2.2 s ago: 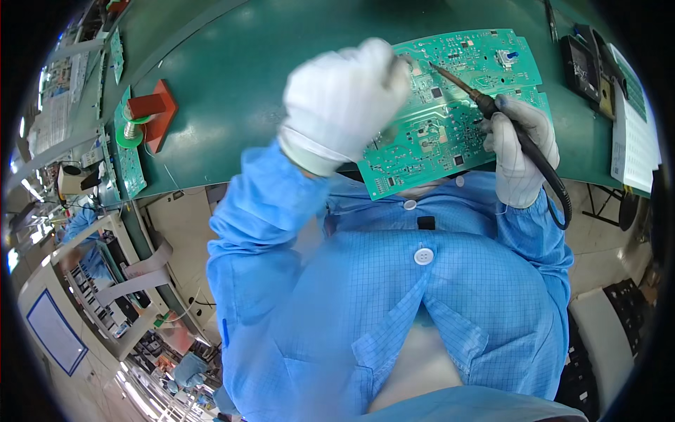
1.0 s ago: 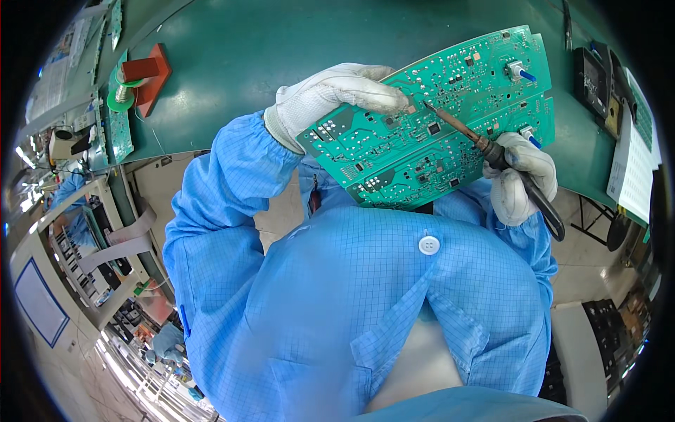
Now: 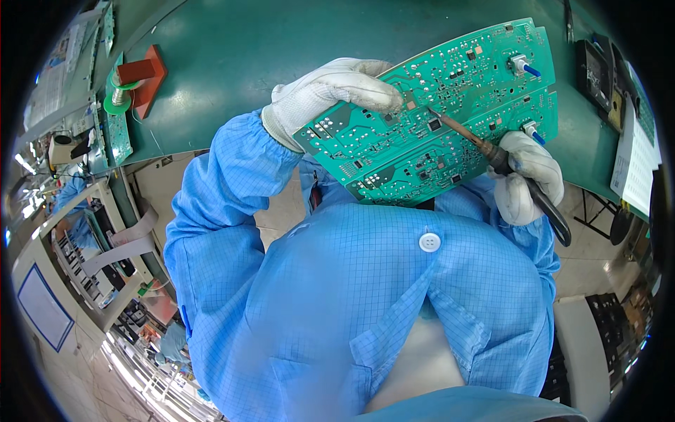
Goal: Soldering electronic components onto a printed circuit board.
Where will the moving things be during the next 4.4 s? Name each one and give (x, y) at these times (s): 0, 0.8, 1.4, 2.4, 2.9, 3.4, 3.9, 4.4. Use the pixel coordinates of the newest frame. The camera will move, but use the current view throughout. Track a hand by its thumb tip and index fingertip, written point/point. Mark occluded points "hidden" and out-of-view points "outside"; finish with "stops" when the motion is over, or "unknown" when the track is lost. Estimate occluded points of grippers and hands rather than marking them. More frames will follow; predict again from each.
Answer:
green circuit board with cream back: (430, 116) (496, 110) (478, 115) outside outside outside stops
black-handled soldering iron: (501, 161) (626, 92) hidden hidden hidden hidden hidden hidden
piece of thin solder wire: (390, 70) (430, 148) (386, 178) hidden hidden hidden outside (303, 46)
left hand: (390, 93)/(403, 96) (368, 107)/(410, 72) (380, 143)/(403, 102) unknown

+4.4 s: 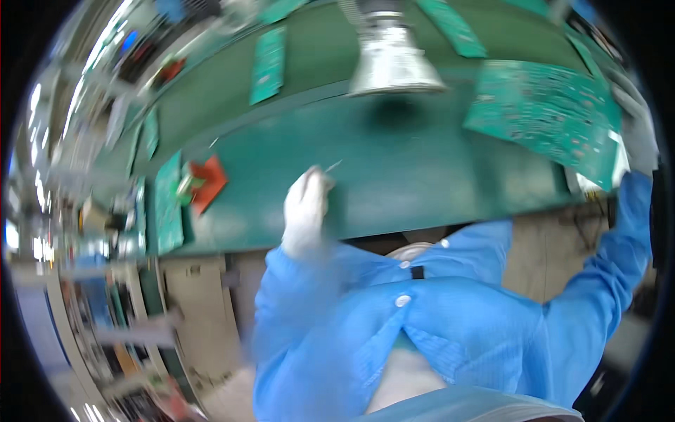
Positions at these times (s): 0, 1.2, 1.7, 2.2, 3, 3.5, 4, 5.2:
green circuit board with cream back: (546, 116) (399, 162) (397, 169) stops
piece of thin solder wire: (331, 168) hidden hidden hidden (426, 140) (421, 129) (423, 133) (462, 166)
rotary encoder with blue shaft: hidden hidden hidden (484, 146) (435, 164) (433, 129) (430, 132) (438, 143)
rotary encoder with blue shaft: hidden hidden hidden (478, 155) (427, 169) (415, 155) (417, 154) (444, 173)
left hand: (321, 172)/(329, 182) (384, 214)/(377, 205) (410, 215)/(403, 209) (448, 180)/(448, 166) (436, 171)/(423, 154) (426, 165)/(414, 148) (415, 159)/(410, 144) (437, 179)/(442, 169)
right hand: (614, 93)/(599, 75) (558, 109)/(561, 112) (556, 111)/(561, 113) (495, 152)/(502, 147) (441, 172)/(434, 151) (439, 133)/(437, 121) (434, 137)/(431, 127) (538, 114)/(529, 107)

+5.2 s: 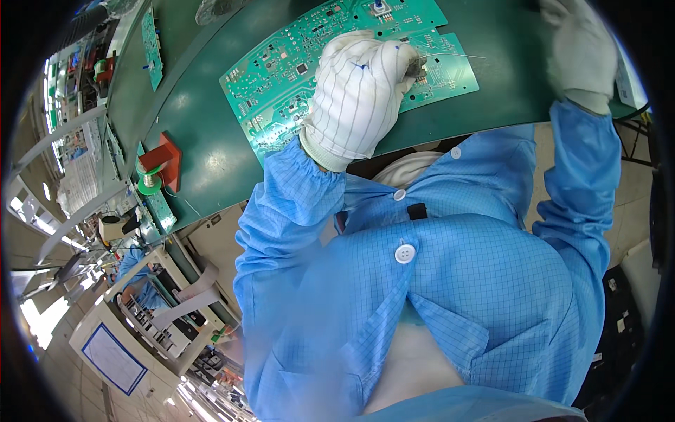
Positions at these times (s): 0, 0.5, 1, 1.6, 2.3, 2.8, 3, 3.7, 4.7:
black-handled soldering iron: hidden hidden (492, 78) (475, 76) (474, 76) (477, 77) (487, 79) (430, 102) (424, 96)
piece of thin solder wire: (448, 55) (412, 27) outside hidden hidden (379, 2) (376, 4) (366, 32) (373, 34)
rotary encoder with blue shaft: (418, 70) (415, 102) stops
left hand: (410, 78)/(411, 64) (423, 92)/(403, 69) outside outside (373, 9)/(357, 6) (391, 18)/(350, 20) (382, 18)/(350, 24) (335, 39)/(326, 36) (347, 39)/(344, 32)

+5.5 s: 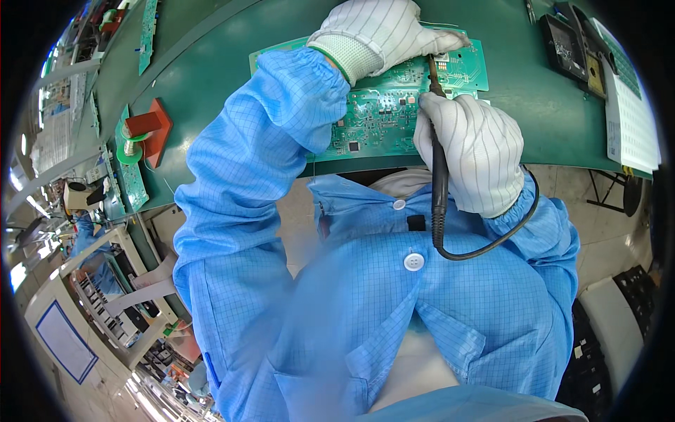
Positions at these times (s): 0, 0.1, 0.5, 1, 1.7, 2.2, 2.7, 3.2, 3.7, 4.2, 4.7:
black-handled soldering iron: (438, 124) (440, 124) (522, 120) (521, 113) (526, 105) (511, 106) (507, 105) (505, 111) (502, 114) stops
piece of thin solder wire: (437, 24) (437, 24) (420, 28) (396, 75) (406, 68) (411, 70) (409, 68) (404, 71) (404, 74) (411, 75) (412, 73)
left hand: (449, 44)/(396, 35) (446, 42)/(393, 35) (403, 46)/(384, 39) (376, 77)/(366, 77) (381, 71)/(371, 68) (388, 66)/(379, 60) (385, 64)/(378, 55) (380, 68)/(377, 63) (380, 72)/(377, 66) (390, 78)/(381, 72) (392, 78)/(381, 71)
right hand: (433, 118)/(430, 98) (437, 120)/(435, 100) (505, 118)/(512, 108) (508, 114)/(515, 103) (522, 114)/(524, 99) (510, 123)/(509, 109) (503, 120)/(505, 110) (496, 131)/(502, 117) (494, 138)/(498, 120) (497, 141)/(494, 119) (495, 139)/(493, 116)

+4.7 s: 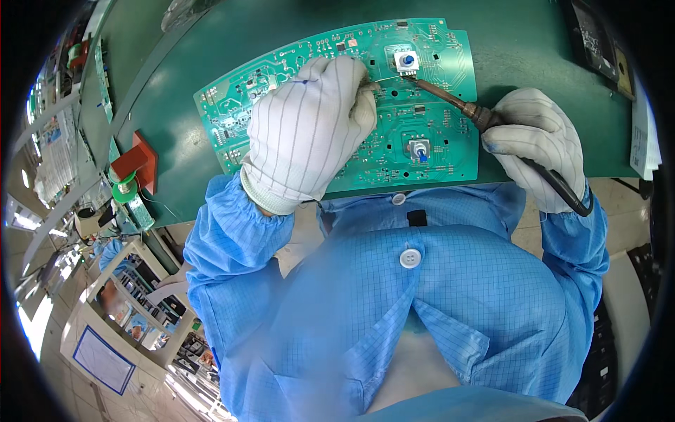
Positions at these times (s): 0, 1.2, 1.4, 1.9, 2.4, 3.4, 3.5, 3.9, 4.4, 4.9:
green circuit board with cream back: (342, 109) (342, 109) (342, 109) (342, 109) (342, 109) (342, 109) (342, 109) (328, 80) (333, 63) (333, 63)
black-handled soldering iron: (498, 129) (499, 134) (494, 131) (492, 129) (537, 124) (514, 75) (515, 75) (551, 94) (500, 166) (490, 162)
piece of thin solder wire: (386, 79) (387, 77) (387, 76) (391, 74) (387, 71) (397, 159) (397, 159) (411, 148) (427, 82) (423, 84)
left hand: (362, 89)/(346, 84) (361, 85)/(347, 79) (364, 85)/(349, 79) (370, 86)/(355, 80) (365, 78)/(351, 72) (364, 170)/(371, 159) (364, 172)/(372, 160) (366, 150)/(372, 136) (380, 58)/(364, 44) (401, 66)/(393, 49)
right hand: (493, 157)/(489, 136) (496, 155)/(488, 144) (489, 153)/(483, 141) (487, 150)/(481, 138) (532, 149)/(536, 127) (521, 102)/(510, 80) (523, 103)/(513, 82) (544, 115)/(549, 90) (490, 157)/(504, 159) (482, 151)/(491, 156)

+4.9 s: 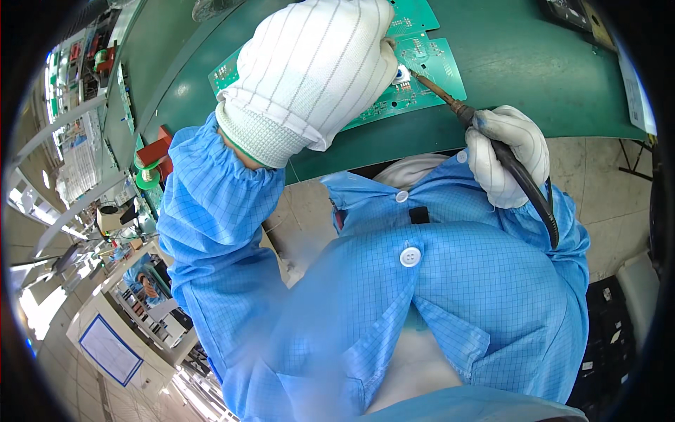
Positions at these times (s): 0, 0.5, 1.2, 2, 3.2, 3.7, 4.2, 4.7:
black-handled soldering iron: (483, 130) (480, 124) (479, 125) (485, 134) (423, 127) (423, 130) (425, 134) (417, 128)
piece of thin solder wire: (401, 56) (392, 45) (382, 34) (385, 36) (383, 56) (385, 62) (391, 62) (378, 21)
left hand: (380, 44)/(370, 30) (387, 41)/(378, 33) (389, 62)/(364, 45) (374, 57)/(359, 47) (363, 63)/(350, 58) (364, 67)/(349, 69) (375, 66)/(357, 65) (378, 44)/(378, 33)
right hand: (475, 123)/(481, 121) (470, 118)/(476, 110) (466, 119)/(473, 114) (475, 132)/(479, 123) (413, 126)/(405, 99) (418, 129)/(407, 103) (417, 133)/(407, 104) (413, 121)/(405, 110)

